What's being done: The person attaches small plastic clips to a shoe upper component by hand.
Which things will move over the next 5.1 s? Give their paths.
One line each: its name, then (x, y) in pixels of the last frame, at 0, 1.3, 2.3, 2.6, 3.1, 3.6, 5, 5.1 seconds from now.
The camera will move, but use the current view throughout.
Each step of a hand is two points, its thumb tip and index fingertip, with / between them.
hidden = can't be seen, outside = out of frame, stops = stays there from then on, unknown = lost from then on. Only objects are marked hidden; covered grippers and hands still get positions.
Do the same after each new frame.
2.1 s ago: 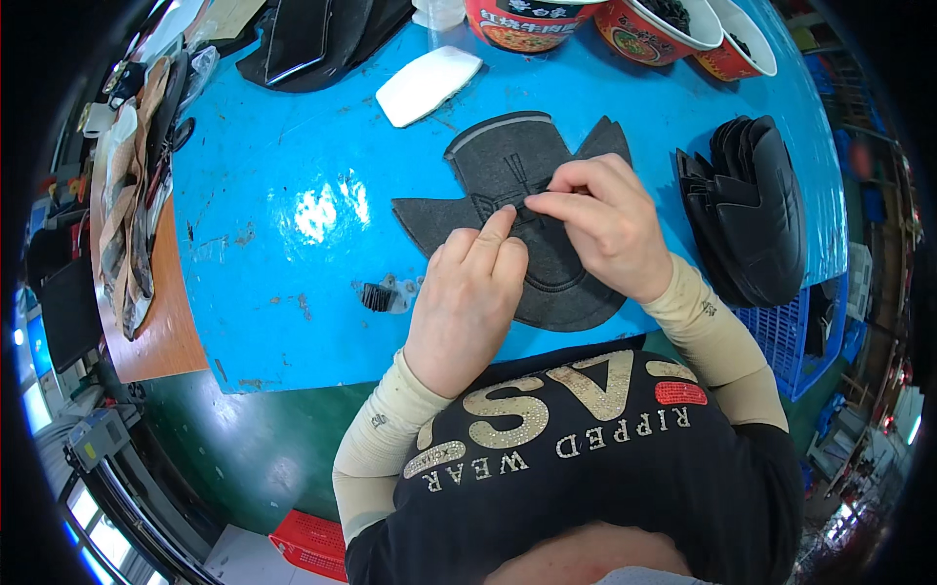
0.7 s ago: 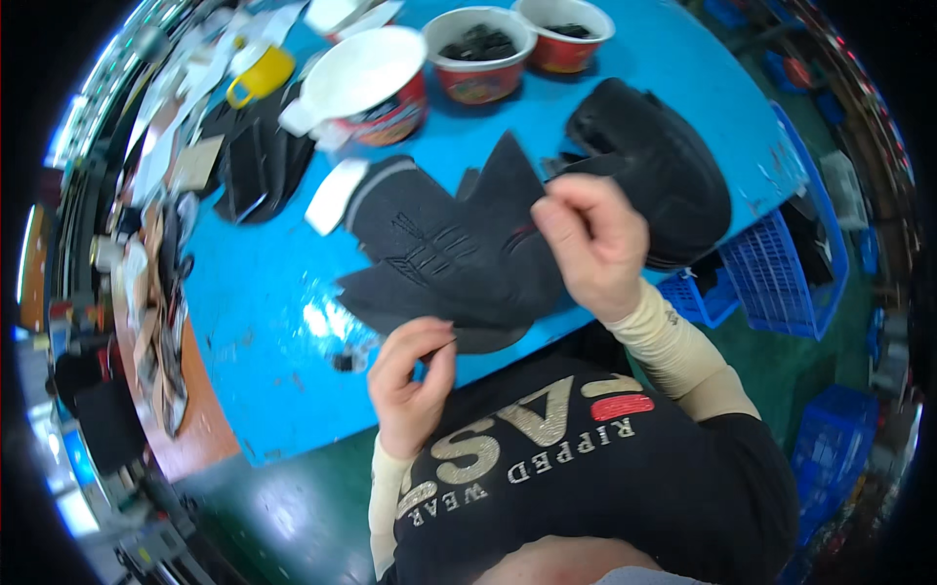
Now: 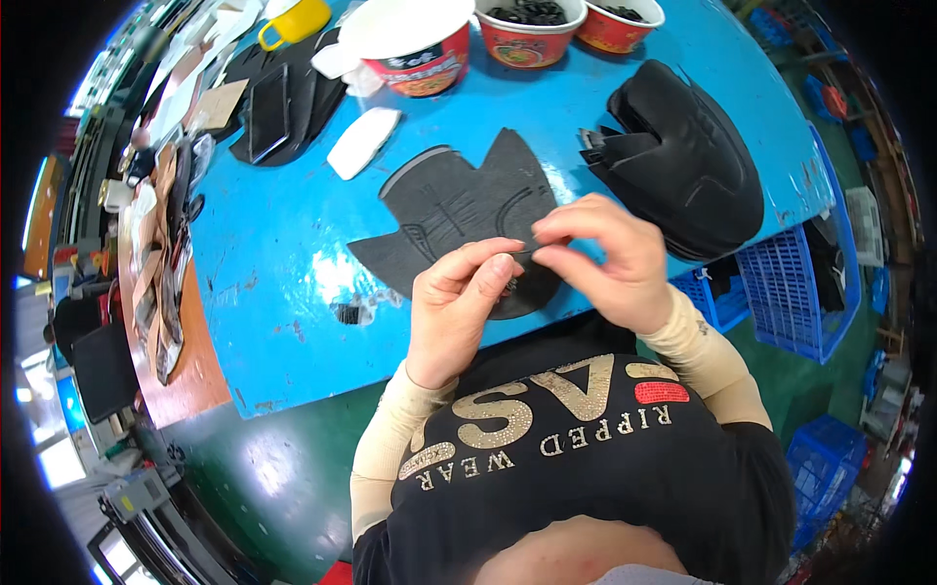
small strip of black plastic clips: (521, 253) (487, 238) (466, 272) (462, 291) (474, 276) (449, 285) (467, 251) (464, 270)
left hand: (502, 263)/(514, 244) (484, 273)/(484, 244) (475, 278)/(439, 234) (486, 305)/(445, 256) (482, 287)/(472, 266) (472, 289)/(463, 275) (474, 264)/(464, 240) (478, 279)/(463, 257)
right hand: (554, 252)/(553, 228) (498, 197)/(492, 178) (481, 280)/(469, 261) (488, 290)/(474, 277) (497, 275)/(499, 257) (504, 231)/(516, 213) (506, 217)/(497, 205) (488, 256)/(482, 240)

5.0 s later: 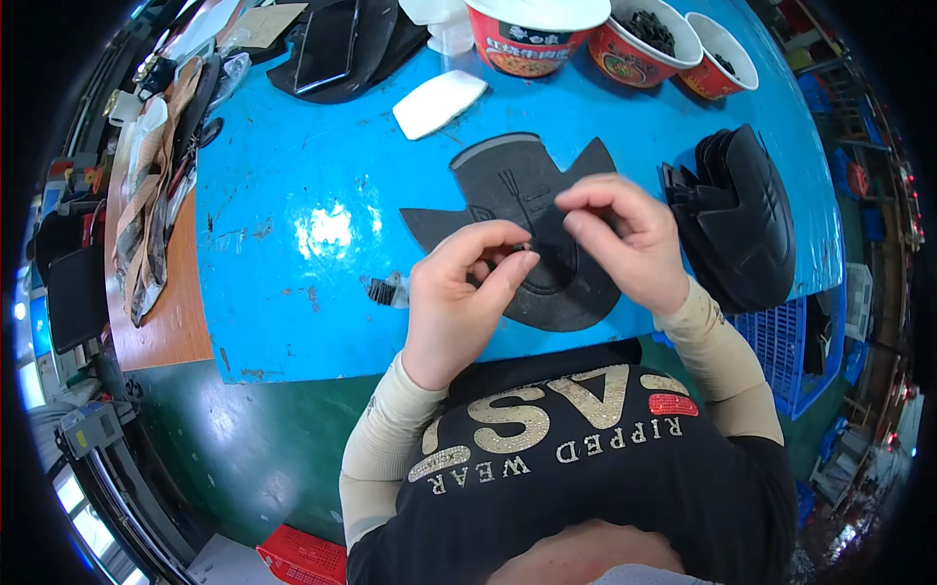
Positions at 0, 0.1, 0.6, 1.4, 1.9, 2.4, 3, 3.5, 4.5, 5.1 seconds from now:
small strip of black plastic clips: (521, 247) (517, 267) (535, 306) (541, 312) (536, 302) hidden hidden hidden (521, 283) (528, 288)
left hand: (525, 262)/(522, 235) (530, 280)/(520, 253) (537, 314)/(529, 293) (542, 326)/(541, 304) (523, 312)/(536, 289) (500, 272)/(501, 255) (501, 258)/(503, 216) (499, 259)/(498, 215) (523, 300)/(515, 276) (530, 306)/(520, 287)
right hand: (570, 222)/(564, 208) (546, 259)/(544, 240) (546, 300)/(547, 284) (551, 315)/(552, 289) (554, 301)/(568, 272) (527, 204)/(537, 189) (538, 203)/(534, 195) (549, 224)/(529, 210) (536, 293)/(536, 274) (538, 298)/(547, 285)

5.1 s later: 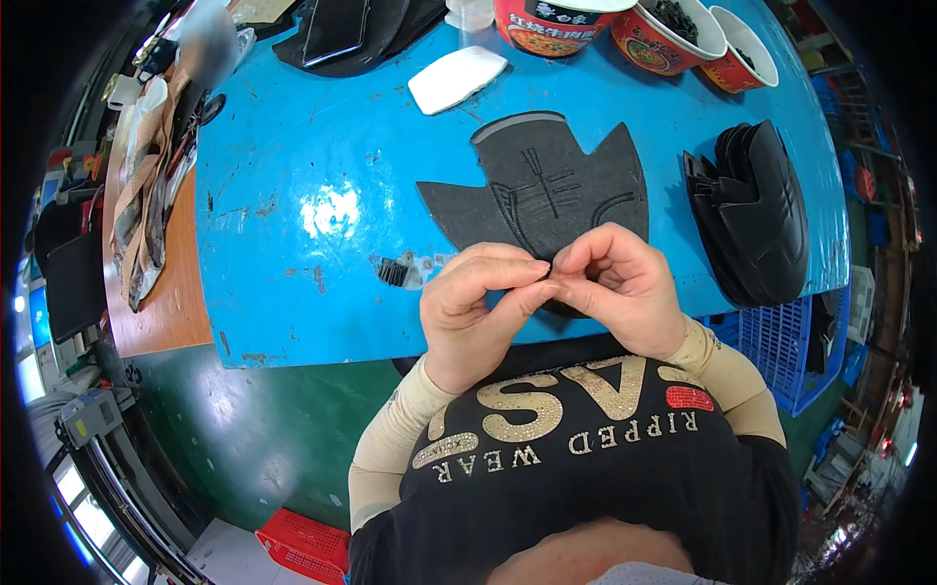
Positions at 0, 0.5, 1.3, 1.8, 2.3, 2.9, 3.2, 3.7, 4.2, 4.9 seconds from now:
small strip of black plastic clips: (548, 272) hidden hidden hidden hidden hidden hidden hidden hidden (503, 254)
left hand: (548, 291)/(540, 271) (523, 282)/(524, 267) (514, 252)/(526, 212) (510, 255)/(523, 212) (511, 251)/(523, 214) (511, 242)/(529, 201) (513, 239)/(528, 200) (512, 245)/(522, 206) (510, 248)/(518, 207) (507, 268)/(500, 228)
right hand: (557, 283)/(566, 270) (576, 245)/(591, 230) (555, 203)/(554, 196) (570, 214)/(554, 202) (567, 209)/(557, 195) (547, 205)/(547, 197) (549, 202)/(554, 187) (578, 202)/(590, 187) (555, 199)/(562, 186) (536, 236)/(550, 213)

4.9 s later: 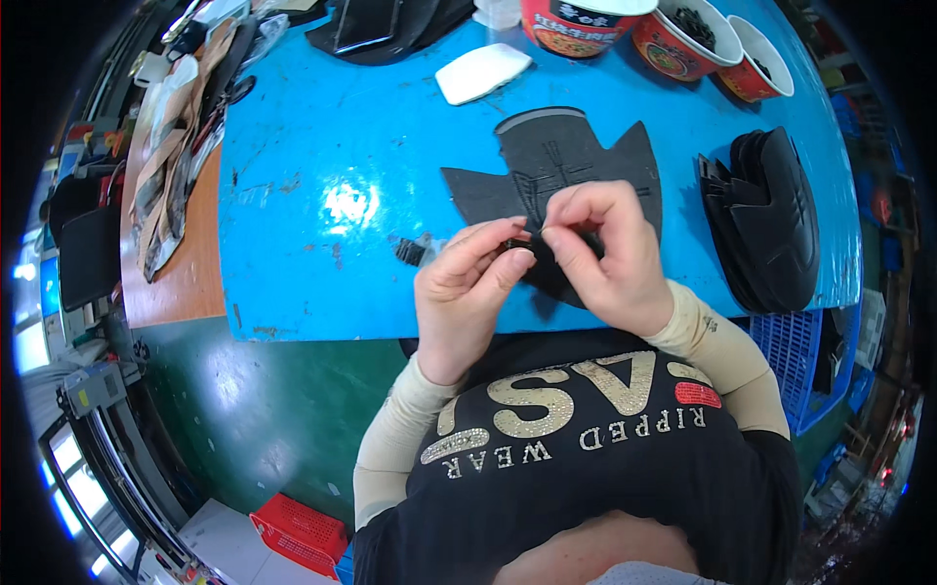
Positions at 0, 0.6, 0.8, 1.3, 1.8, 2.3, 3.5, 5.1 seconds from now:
small strip of black plastic clips: (520, 243) (418, 250) (392, 253) (384, 263) stops
strip of black plastic clips: (410, 252) (426, 228) (431, 220) (539, 203) (578, 208) (572, 217) hidden (546, 278)
left hand: (523, 257)/(518, 219) (383, 267)/(378, 248) (400, 248)/(382, 215) (527, 208)/(534, 186) (566, 212)/(569, 195) (575, 233)/(569, 218) (560, 268)/(574, 246) (565, 285)/(565, 254)
right hand: (552, 228)/(567, 206) (442, 264)/(415, 246) (453, 230)/(438, 209) (560, 212)/(561, 191) (590, 215)/(602, 200) (587, 231)/(599, 217) (599, 196)/(608, 187) (580, 277)/(593, 257)

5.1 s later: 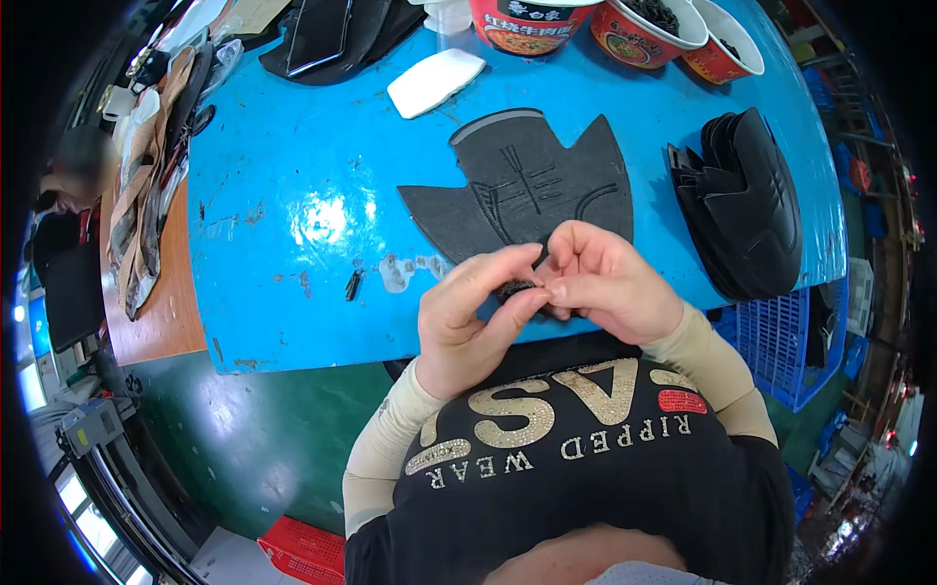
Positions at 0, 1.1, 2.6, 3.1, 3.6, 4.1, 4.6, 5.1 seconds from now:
black shoe upper: (527, 202) (527, 202) (528, 200) (515, 200) (595, 175) (756, 198) stops
strip of black plastic clips: (518, 290) hidden hidden hidden hidden (559, 244) (535, 273) hidden
left hand: (540, 293)/(538, 262) (505, 259)/(515, 219) (501, 263)/(506, 245) (495, 265)/(502, 251) (471, 266)/(475, 242) (549, 249)/(555, 213) (528, 285)/(530, 261) (519, 282)/(543, 258)
right hand: (555, 283)/(568, 261) (568, 210)/(555, 195) (591, 219)/(633, 171) (585, 180)/(613, 169) (720, 178)/(739, 172) (695, 255)/(716, 237) (552, 272)/(563, 264) (596, 201)/(606, 183)

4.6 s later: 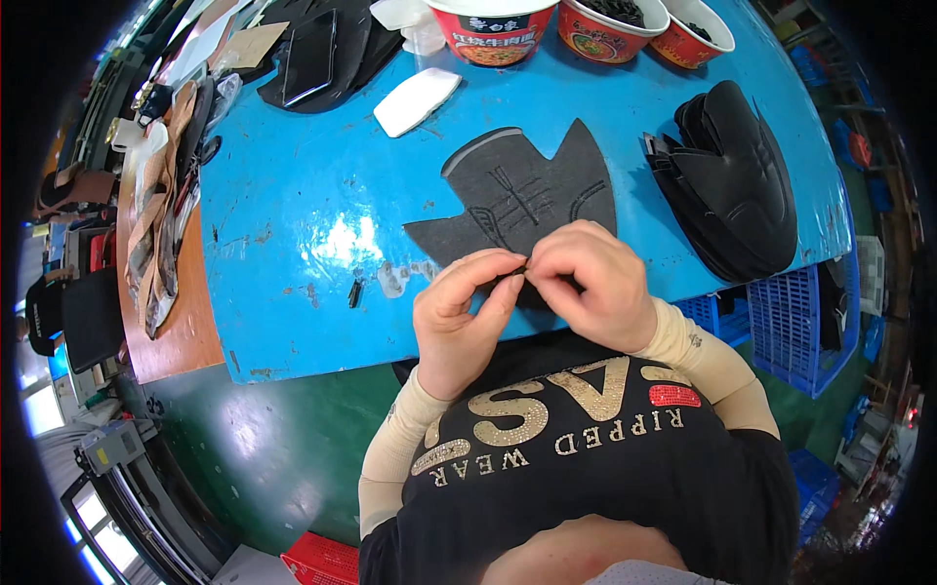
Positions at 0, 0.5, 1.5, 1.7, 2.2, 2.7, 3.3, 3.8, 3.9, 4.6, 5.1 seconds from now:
strip of black plastic clips: (520, 271) hidden hidden hidden hidden (529, 277) (526, 293) hidden hidden hidden (386, 238)
left hand: (516, 283)/(514, 260) (508, 281)/(528, 256) (519, 268)/(537, 229) (535, 256)/(543, 215) (530, 255)/(539, 213) (523, 293)/(516, 268) (532, 298)/(537, 276) (493, 277)/(505, 257) (496, 276)/(510, 249) (500, 268)/(509, 225) (379, 239)/(363, 219)
right hand: (536, 268)/(545, 258) (575, 196)/(581, 177) (557, 200)/(556, 183) (558, 201)/(552, 186) (581, 213)/(564, 198) (539, 286)/(543, 266) (554, 290)/(555, 270) (540, 217)/(541, 209) (541, 218)/(541, 211) (550, 229)/(538, 221) (582, 194)/(570, 187)

